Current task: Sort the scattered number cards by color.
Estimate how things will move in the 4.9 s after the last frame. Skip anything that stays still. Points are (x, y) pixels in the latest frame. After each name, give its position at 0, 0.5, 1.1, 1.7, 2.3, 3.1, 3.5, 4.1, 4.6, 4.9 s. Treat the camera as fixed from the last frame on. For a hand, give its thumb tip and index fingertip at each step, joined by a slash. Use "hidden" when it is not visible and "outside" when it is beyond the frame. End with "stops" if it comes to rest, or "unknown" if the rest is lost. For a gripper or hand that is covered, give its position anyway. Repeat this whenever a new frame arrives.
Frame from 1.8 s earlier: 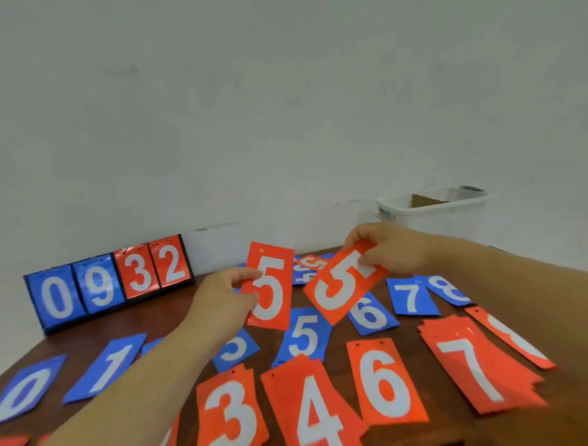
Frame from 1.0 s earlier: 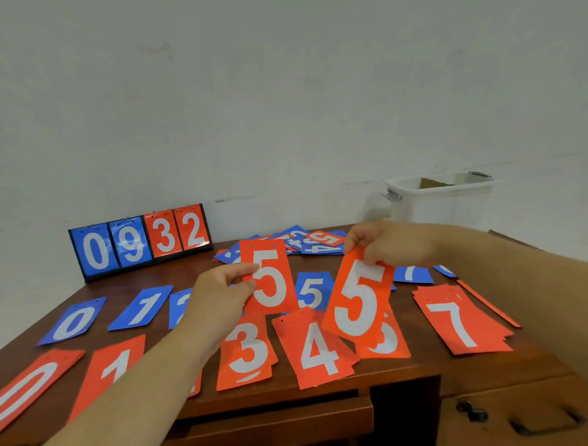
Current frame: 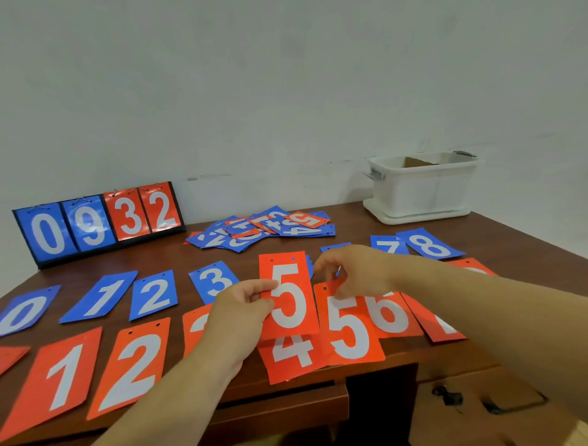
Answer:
red number 5 card: (348, 325) (354, 344) hidden hidden hidden hidden hidden hidden hidden hidden
red number 5 card: (288, 295) (333, 292) (346, 325) (350, 332) stops
red number 5 card: (306, 219) (306, 219) (306, 219) (306, 219) (308, 217) (317, 213) (321, 211) (327, 211) (324, 211) (296, 190)
blue number 0 card: hidden hidden hidden hidden (296, 222) (296, 222) (300, 219) (299, 215) (288, 202) (257, 193)
left hand: (270, 296)/(278, 279) (319, 295)/(319, 271) (302, 335)/(306, 322) (260, 238)/(254, 223) (295, 224)/(290, 217) (297, 223)/(295, 218) (298, 222)/(299, 215) (300, 224)/(293, 213) (280, 202)/(283, 196) (239, 201)/(247, 187)
right hand: (338, 297)/(316, 273) (340, 276)/(336, 261) (333, 318)/(328, 303) (312, 229)/(317, 220) (313, 226)/(324, 219) unknown

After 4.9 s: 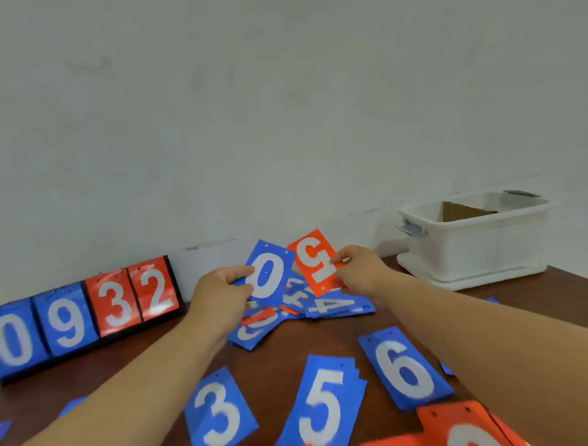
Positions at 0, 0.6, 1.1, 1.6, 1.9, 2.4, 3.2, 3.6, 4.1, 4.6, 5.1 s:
red number 5 card: (317, 262) outside outside hidden hidden hidden hidden hidden outside stops
blue number 0 card: (267, 274) (239, 443) (256, 440) outside outside (1, 440) outside outside stops
blue number 4 card: (332, 305) (332, 305) (332, 305) (332, 305) (332, 305) (332, 305) (332, 305) (332, 305) (332, 305) (326, 310) (345, 303)
left hand: (245, 286)/(253, 267) outside outside outside outside outside outside (142, 392)/(139, 363) (270, 329)/(254, 315) (262, 336)/(251, 318) (197, 330)/(202, 315)
right hand: (341, 275)/(331, 266) (395, 378)/(373, 383) (377, 443)/(368, 426) outside outside outside (10, 445)/(47, 397) (246, 361)/(263, 338) (328, 321)/(335, 300) (331, 316)/(349, 310) (354, 301)/(369, 292)

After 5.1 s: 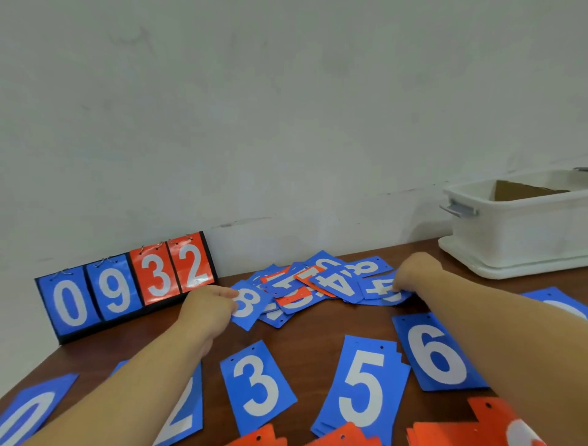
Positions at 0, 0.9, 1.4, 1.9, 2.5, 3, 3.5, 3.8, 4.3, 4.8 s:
blue number 8 card: (245, 303) (242, 290) (240, 302) (234, 308) (235, 317) (273, 314) (371, 307) (480, 312) outside outside
blue number 4 card: (381, 287) (323, 263) (321, 285) (320, 328) (307, 368) (297, 382) stops
left hand: (234, 305)/(238, 291) (236, 308)/(233, 297) (228, 319)/(232, 297) (225, 325)/(229, 300) (228, 331)/(236, 307) (271, 338)/(272, 320) (324, 343)/(341, 328) (367, 337)/(377, 327) (383, 316)/(378, 300) (299, 313)/(282, 297)
right hand: (393, 284)/(409, 277) (339, 273)/(347, 236) (351, 288)/(344, 251) (348, 300)/(331, 285) (314, 354)/(307, 321) (296, 319)/(291, 302) (388, 307)/(381, 287) (509, 305)/(478, 290) (580, 305)/(571, 291) (386, 296)/(398, 278)

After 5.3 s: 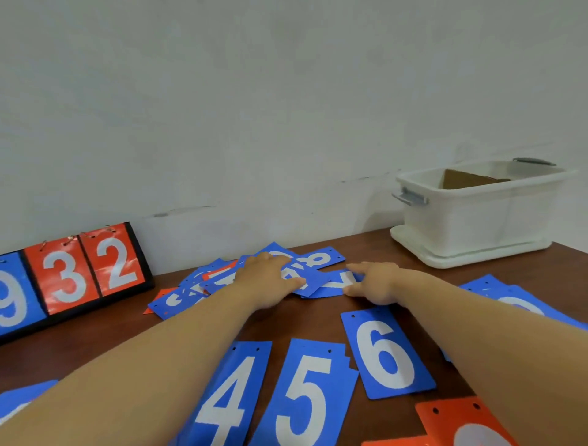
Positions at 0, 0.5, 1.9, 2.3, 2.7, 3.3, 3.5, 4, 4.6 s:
blue number 7 card: (333, 284) (335, 282) (249, 351) (231, 329) (284, 298) (345, 324) (400, 323) (431, 329) (434, 325)
blue number 4 card: (300, 278) (297, 277) (215, 287) (192, 292) (211, 339) (233, 393) (236, 390) (237, 385) (226, 393)
left hand: (303, 280)/(286, 257) (301, 281)/(279, 265) (207, 341)/(207, 305) (199, 340)/(187, 298) (184, 365)/(195, 322) (229, 404)/(218, 365) (226, 406)/(231, 369) (227, 393)/(226, 366) (208, 336)/(199, 320)
right hand: (342, 286)/(349, 262) (344, 288)/(354, 269) (293, 304)/(263, 257) (276, 318)/(262, 290) (315, 294)/(301, 274) (357, 290)/(337, 272) (403, 289)/(386, 274) (448, 320)/(424, 281) (319, 284)/(305, 269)

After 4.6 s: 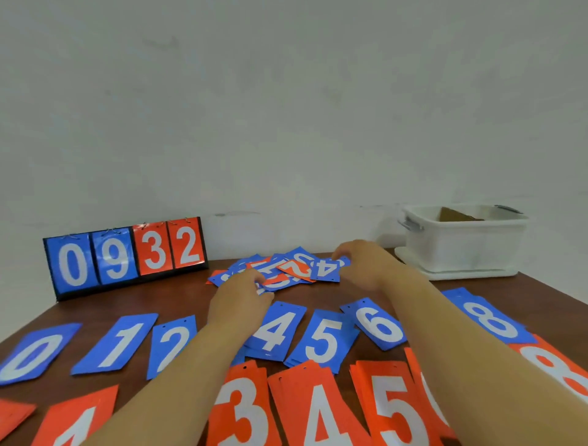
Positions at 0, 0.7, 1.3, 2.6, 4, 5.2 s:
blue number 4 card: (326, 269) (326, 269) (326, 269) (321, 258) (190, 369) (24, 411)
blue number 1 card: (271, 265) (271, 265) (271, 265) (259, 251) outside (101, 349)
left hand: (270, 290)/(265, 280) (244, 278)/(243, 277) (268, 277)/(256, 267) (237, 255)/(247, 244) (179, 408)/(177, 400) (6, 418)/outside
right hand: (341, 269)/(333, 260) (304, 279)/(302, 266) (309, 274)/(314, 271) (331, 271)/(324, 260) outside/(228, 402) (67, 341)/(76, 338)

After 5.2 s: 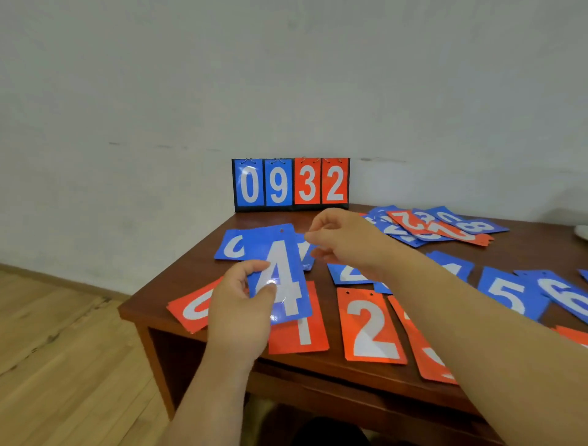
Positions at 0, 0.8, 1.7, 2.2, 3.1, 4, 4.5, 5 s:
blue number 4 card: (278, 277) (439, 279) (439, 279) (439, 279) (439, 279) (439, 279) (439, 279) hidden
blue number 2 card: hidden (370, 224) (370, 224) (381, 225) (422, 185) (307, 226) (354, 258) (379, 262)
blue number 8 card: (478, 226) (478, 226) (478, 226) (464, 231) (528, 224) (417, 220) (418, 241) (518, 258)
left hand: (271, 277)/(268, 262) (428, 249)/(416, 239) (405, 230)/(383, 215) (384, 216)/(386, 210) (426, 192)/(423, 178) (297, 237)/(296, 218) (346, 268)/(338, 256) (496, 269)/(497, 256)
right hand: (305, 234)/(309, 234) (475, 246)/(480, 249) (474, 238)/(464, 235) (456, 233)/(485, 230) (546, 233)/(534, 225) (430, 231)/(431, 220) (430, 246)/(428, 234) (530, 265)/(526, 247)

